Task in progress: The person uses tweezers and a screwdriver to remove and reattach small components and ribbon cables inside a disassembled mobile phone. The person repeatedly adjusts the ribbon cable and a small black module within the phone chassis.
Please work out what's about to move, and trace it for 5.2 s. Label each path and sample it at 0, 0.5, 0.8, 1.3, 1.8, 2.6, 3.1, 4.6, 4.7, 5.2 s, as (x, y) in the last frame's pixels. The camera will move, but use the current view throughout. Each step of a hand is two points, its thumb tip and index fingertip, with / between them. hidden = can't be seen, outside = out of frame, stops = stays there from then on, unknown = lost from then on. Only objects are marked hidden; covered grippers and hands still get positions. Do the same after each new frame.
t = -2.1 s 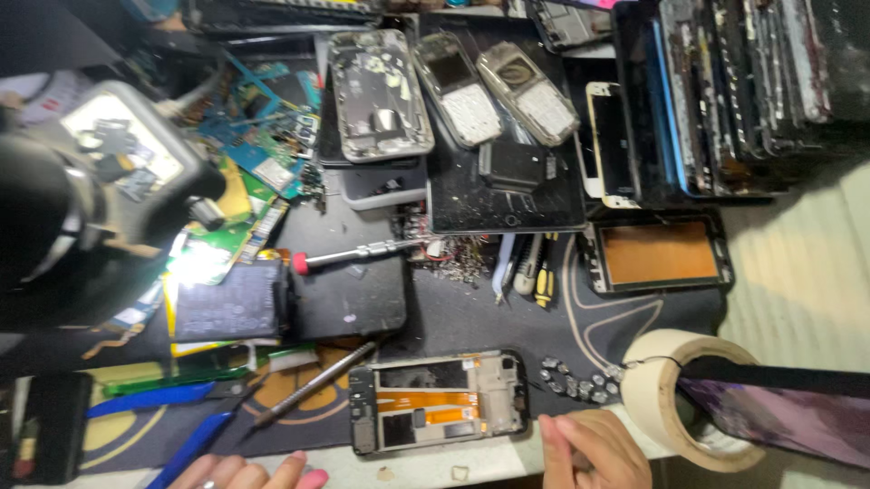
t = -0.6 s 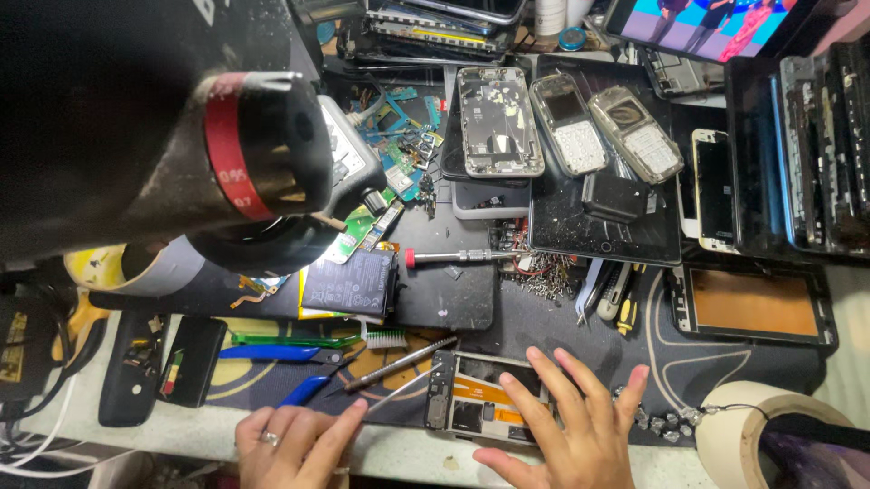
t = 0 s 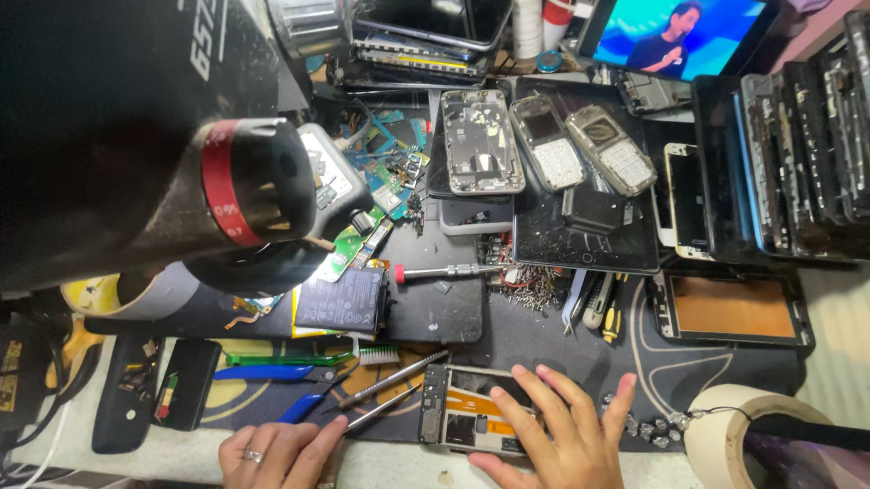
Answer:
disassembled phone chassis with orange ribbon cable: (487, 412) (489, 414) (492, 415) (533, 430) stops
metal tweezers: (379, 409) (385, 405) (377, 394) (358, 424) (358, 424) hidden hidden hidden hidden hidden
left hand: (332, 439)/(334, 416) (347, 416)/(348, 414) (342, 422)/(348, 396) (434, 292)/(427, 273) (438, 289)/(439, 282) (442, 292)/(446, 281) (435, 311)/(448, 283) (486, 302)/(480, 298) (469, 302)/(470, 293) (474, 299)/(471, 298)
right hand: (473, 456)/(500, 390) (468, 457)/(501, 391) (470, 457)/(501, 391) (484, 456)/(504, 409) (536, 339)/(537, 317) (515, 292)/(511, 264) (521, 282)/(529, 271) (524, 297)/(522, 277) (541, 280)/(543, 259) (531, 290)/(527, 266)

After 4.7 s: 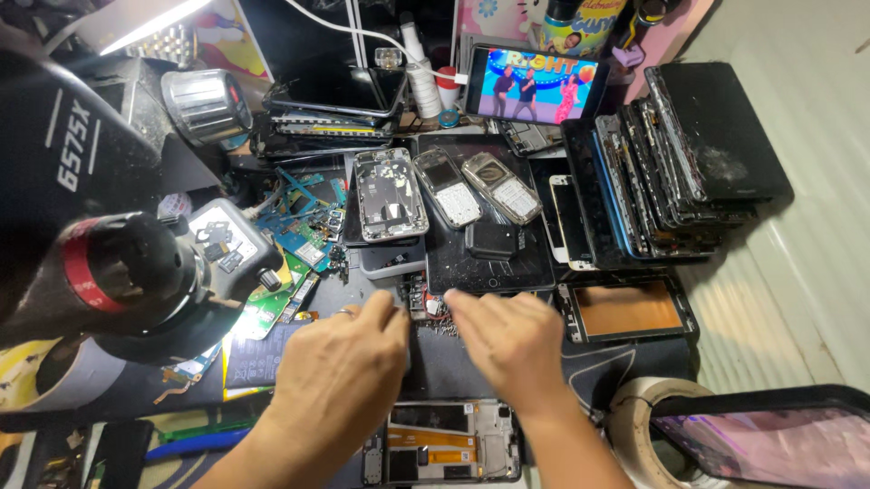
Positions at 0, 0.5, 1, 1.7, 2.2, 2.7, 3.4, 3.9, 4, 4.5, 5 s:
silver screwdriver with red cap: hidden hidden hidden (410, 331) hidden hidden (380, 338) (347, 393) (336, 394) (250, 478) (336, 477)
left hand: (390, 340)/(391, 332) (393, 337)/(392, 336) (404, 335)/(402, 336) (386, 355)/(386, 351) (400, 351)/(388, 352) (369, 380)/(412, 333) (371, 364)/(382, 336) (355, 407)/(353, 355) (334, 416)/(314, 369) outside/(232, 465) outside/(339, 452)
right hand: (454, 311)/(450, 293) (447, 321)/(439, 300) (430, 335)/(429, 315) (443, 324)/(437, 309) (416, 348)/(417, 334) (429, 345)/(433, 335) (430, 347)/(423, 322) (404, 373)/(410, 360) (399, 381)/(404, 366) (487, 373)/(465, 344) (457, 484)/(472, 396)

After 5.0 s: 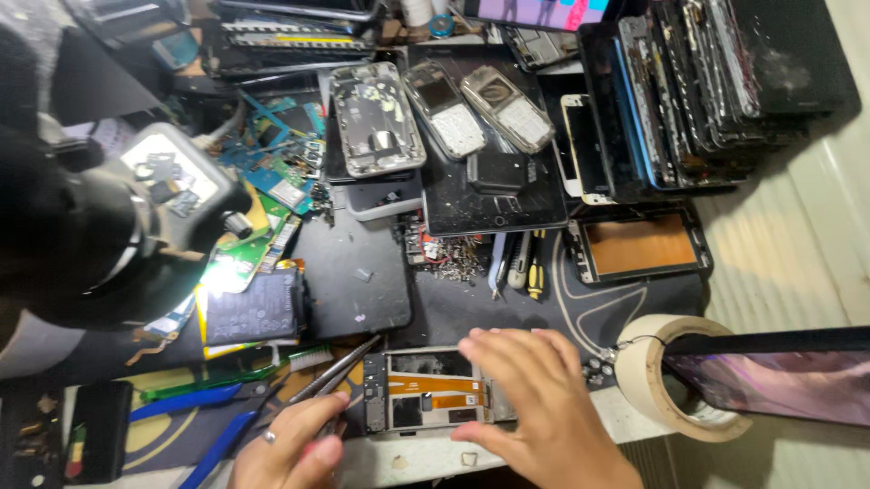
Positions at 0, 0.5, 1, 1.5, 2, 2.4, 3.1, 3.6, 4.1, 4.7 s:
disassembled phone chassis with orange ribbon cable: (440, 391) (430, 391) (449, 396) (454, 395) (457, 394) (459, 395) (460, 411) stops
silver screwdriver with red cap: (333, 422) (370, 363) (390, 358) (398, 358) (400, 355) (395, 354) (395, 356) hidden hidden hidden
left hand: (322, 438)/(333, 400) (375, 375)/(346, 367) (390, 367)/(366, 350) (394, 372)/(378, 354) (386, 375)/(380, 346) (412, 373)/(419, 348) (387, 370)/(414, 351) (399, 374)/(408, 353) (397, 377)/(403, 368) (391, 375)/(394, 362)
right hand: (460, 431)/(474, 342) (431, 431)/(439, 357) (405, 443)/(405, 374) (405, 441)/(409, 378) (408, 443)/(407, 375) (408, 439)/(413, 385) (415, 360)/(425, 349) (411, 364)/(414, 353) (410, 367)/(399, 352) (409, 365)/(409, 353)

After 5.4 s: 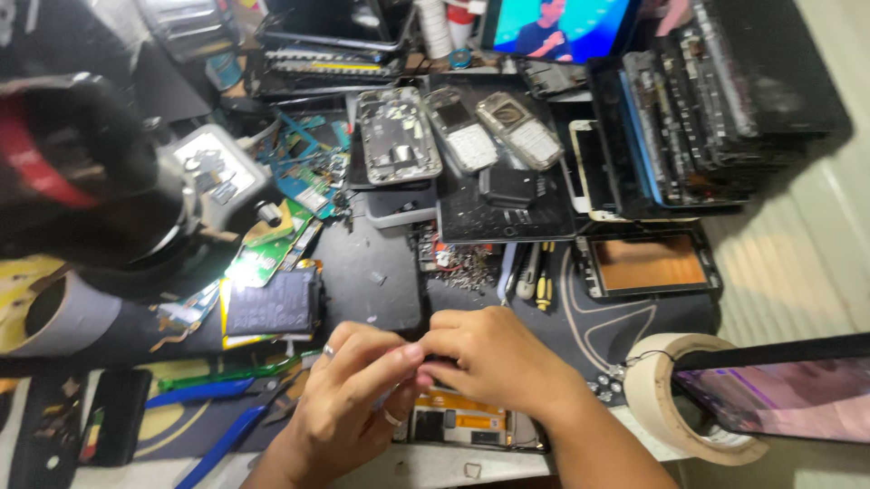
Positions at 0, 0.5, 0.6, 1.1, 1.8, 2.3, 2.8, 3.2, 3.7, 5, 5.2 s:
disassembled phone chassis with orange ribbon cable: (468, 420) (463, 413) (463, 412) (463, 410) (461, 405) (466, 406) (468, 406) (467, 402) (467, 402) (467, 411) (469, 409)
silver screwdriver with red cap: hidden hidden hidden (377, 356) (387, 353) (397, 348) hidden hidden hidden (397, 353) (396, 352)
left hand: (418, 374)/(412, 343) (401, 360)/(392, 329) (400, 357)/(385, 326) (391, 364)/(340, 337) (388, 358)/(367, 334) (395, 356)/(385, 325) (406, 354)/(415, 321) (407, 358)/(409, 325) (407, 365)/(409, 341) stops
right hand: (424, 373)/(432, 355) (425, 360)/(431, 351) (425, 359)/(429, 350) (425, 358)/(430, 349) (427, 362)/(439, 353) (437, 358)/(451, 353) (438, 355)/(456, 352) (464, 316)/(473, 311) (451, 338)/(445, 334) (425, 374)/(440, 353) (425, 370)/(438, 350)

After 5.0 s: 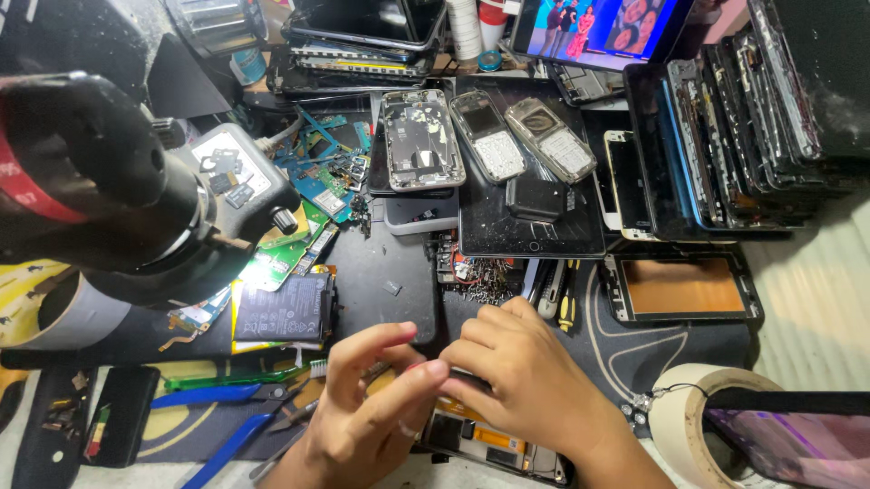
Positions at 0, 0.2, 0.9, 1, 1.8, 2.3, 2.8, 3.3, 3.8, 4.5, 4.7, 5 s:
silver screwdriver with red cap: (416, 367) (416, 366) (415, 365) (415, 365) (400, 390) (397, 391) (419, 369) (431, 363) (433, 365) hidden hidden hidden
left hand: (424, 384)/(432, 359) (422, 380)/(429, 353) (432, 387)/(433, 360) (434, 387)/(428, 362) (422, 392)/(370, 392) (420, 391)/(371, 387) (420, 380)/(398, 364) (425, 376)/(411, 357) (430, 388)/(427, 364) (428, 380)/(431, 353) stops
right hand: (443, 389)/(460, 369) (443, 385)/(458, 365) (439, 385)/(445, 370) (439, 385)/(444, 369) (452, 348)/(464, 341) (452, 375)/(470, 366) (470, 360)/(493, 363) (468, 361)/(493, 364) (468, 361)/(493, 362) (449, 382)/(471, 373) (449, 384)/(467, 373) (449, 382)/(460, 370)

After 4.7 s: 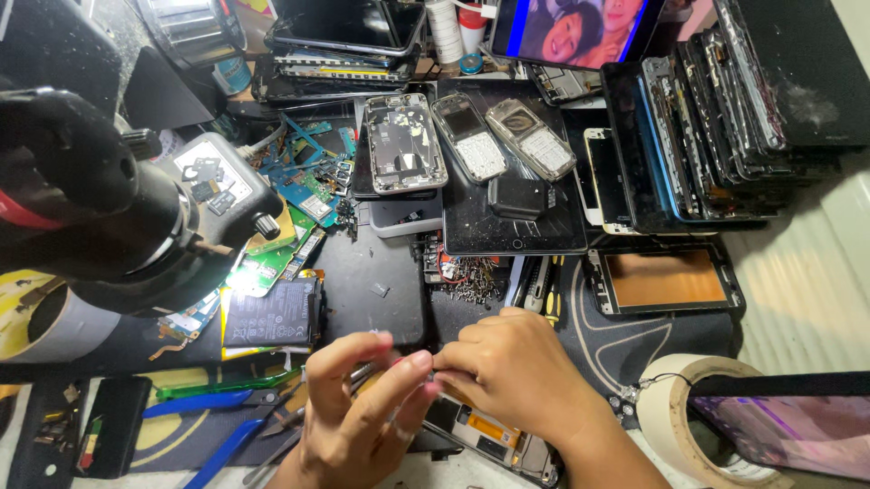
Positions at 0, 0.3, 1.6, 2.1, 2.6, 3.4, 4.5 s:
silver screwdriver with red cap: hidden hidden (413, 368) (425, 368) (429, 368) (396, 377) (412, 363)
left hand: (425, 383)/(417, 352) (427, 388)/(415, 349) (417, 386)/(417, 366) (421, 385)/(415, 371) (418, 381)/(409, 367) (414, 381)/(368, 369) (416, 367)/(398, 343)
right hand: (437, 384)/(455, 372) (437, 381)/(448, 370) (438, 383)/(447, 371) (436, 381)/(445, 367) (436, 383)/(449, 371) (436, 386)/(447, 369) (450, 359)/(458, 353)

